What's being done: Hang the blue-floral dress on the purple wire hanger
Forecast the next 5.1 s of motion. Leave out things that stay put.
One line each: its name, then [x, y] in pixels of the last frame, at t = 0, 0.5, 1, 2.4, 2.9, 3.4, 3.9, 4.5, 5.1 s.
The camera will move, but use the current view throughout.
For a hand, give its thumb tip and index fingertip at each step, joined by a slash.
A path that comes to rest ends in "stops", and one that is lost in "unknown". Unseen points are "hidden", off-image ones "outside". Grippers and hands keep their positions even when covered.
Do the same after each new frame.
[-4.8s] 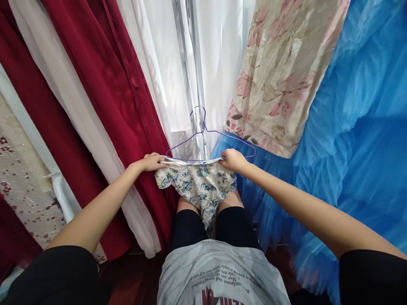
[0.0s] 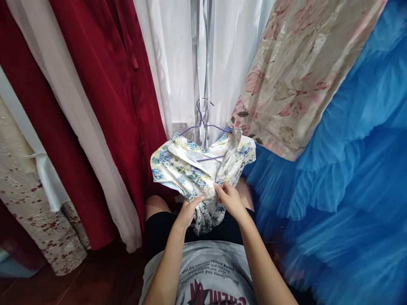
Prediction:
blue-floral dress: [202, 178] [203, 176] [203, 178] [205, 178] [200, 172] [211, 172] [211, 184] [214, 210] [223, 212]
left hand: [205, 197]/[203, 186] [202, 198]/[201, 189] [191, 192]/[184, 186] [193, 158]/[193, 148] [186, 127]/[189, 132] [170, 155]/[171, 156] [191, 164]/[191, 169] [224, 180]/[229, 184] [188, 190]/[184, 196]
right hand: [215, 184]/[220, 195] [213, 190]/[217, 200] [213, 189]/[220, 198] [205, 142]/[205, 145] [203, 158]/[206, 162] [201, 182]/[204, 185] [222, 194]/[227, 198] [215, 195]/[210, 193] [252, 197]/[254, 201]

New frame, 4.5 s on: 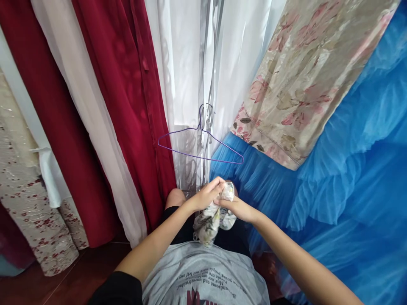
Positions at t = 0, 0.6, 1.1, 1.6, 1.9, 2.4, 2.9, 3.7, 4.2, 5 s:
blue-floral dress: [212, 216] [221, 218] [217, 188] [199, 187] [203, 181] [204, 177] [205, 180] [189, 185] [179, 188] [201, 182]
purple wire hanger: [200, 140] [200, 140] [200, 140] [200, 140] [200, 140] [200, 140] [200, 140] [198, 146] [197, 151] [204, 141]
left hand: [223, 185]/[228, 189] [186, 193]/[182, 199] [199, 182]/[194, 189] [163, 163]/[163, 169] [161, 165]/[162, 167] [180, 129]/[177, 125] [173, 141]/[174, 144] unknown
right hand: [214, 200]/[209, 198] [252, 204]/[253, 209] [241, 143]/[241, 143] [217, 143]/[217, 140] [222, 144]/[223, 142] [221, 142]/[218, 144] [243, 145]/[233, 152] [196, 192]/[182, 151] [210, 183]/[218, 148] [221, 165]/[218, 134]

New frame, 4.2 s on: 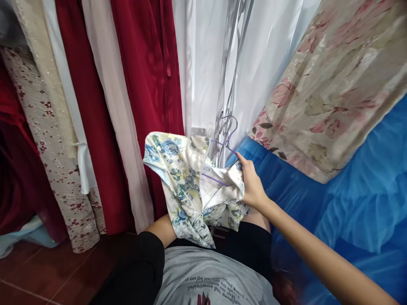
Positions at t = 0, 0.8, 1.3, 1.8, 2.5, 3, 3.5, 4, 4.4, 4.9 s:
blue-floral dress: [194, 188] [216, 185] [221, 181] [221, 184] [223, 178] [226, 185] [224, 184] [224, 178] [223, 181] [231, 183]
purple wire hanger: [223, 154] [228, 145] [239, 141] stops
left hand: [185, 207]/[192, 203] [211, 203]/[208, 197] [213, 215]/[214, 210] [201, 209]/[191, 198] [221, 216]/[229, 217] [232, 145]/[235, 144] [221, 139]/[222, 142] [164, 151]/[168, 158] [186, 145]/[183, 142] [198, 176]/[201, 169]
right hand: [226, 187]/[237, 152] [238, 170]/[237, 137] [235, 193]/[236, 195] [234, 200]/[232, 210] [237, 148]/[237, 153] [237, 144]/[238, 152] [228, 160]/[230, 167] [240, 179]/[238, 185] [220, 195]/[220, 201] [247, 183]/[246, 188]

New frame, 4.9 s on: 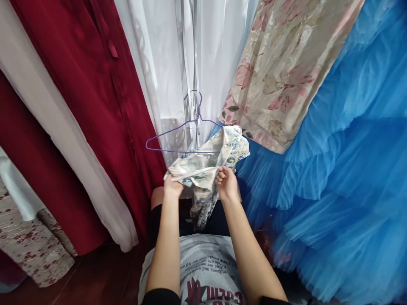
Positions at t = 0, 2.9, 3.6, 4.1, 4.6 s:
blue-floral dress: [209, 169] [227, 199] [197, 174] [196, 175] [198, 185]
left hand: [175, 169]/[177, 162] [182, 187]/[172, 190] [154, 159]/[152, 159] [150, 158]/[147, 156] [155, 176]/[148, 179]
right hand: [222, 166]/[221, 171] [264, 164]/[256, 160] [219, 148]/[218, 149] [220, 151]/[220, 152] [221, 154]/[220, 155]

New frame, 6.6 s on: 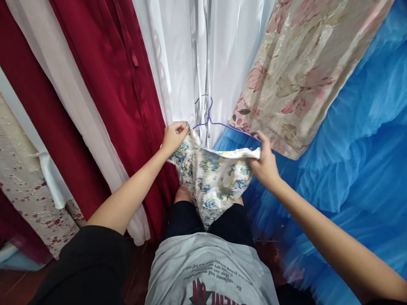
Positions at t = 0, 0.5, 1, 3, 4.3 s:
blue-floral dress: [210, 178] [215, 173] [209, 176] [196, 173] [197, 168]
purple wire hanger: [211, 133] [194, 127] stops
left hand: [189, 127]/[186, 134] [192, 130]/[197, 127] [172, 137]/[171, 141] unknown

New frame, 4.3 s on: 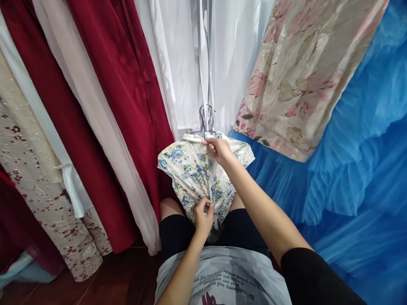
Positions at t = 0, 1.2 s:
left hand: [215, 203]/[213, 209] [167, 128]/[170, 131]
right hand: [208, 139]/[206, 143] [207, 163]/[206, 171]

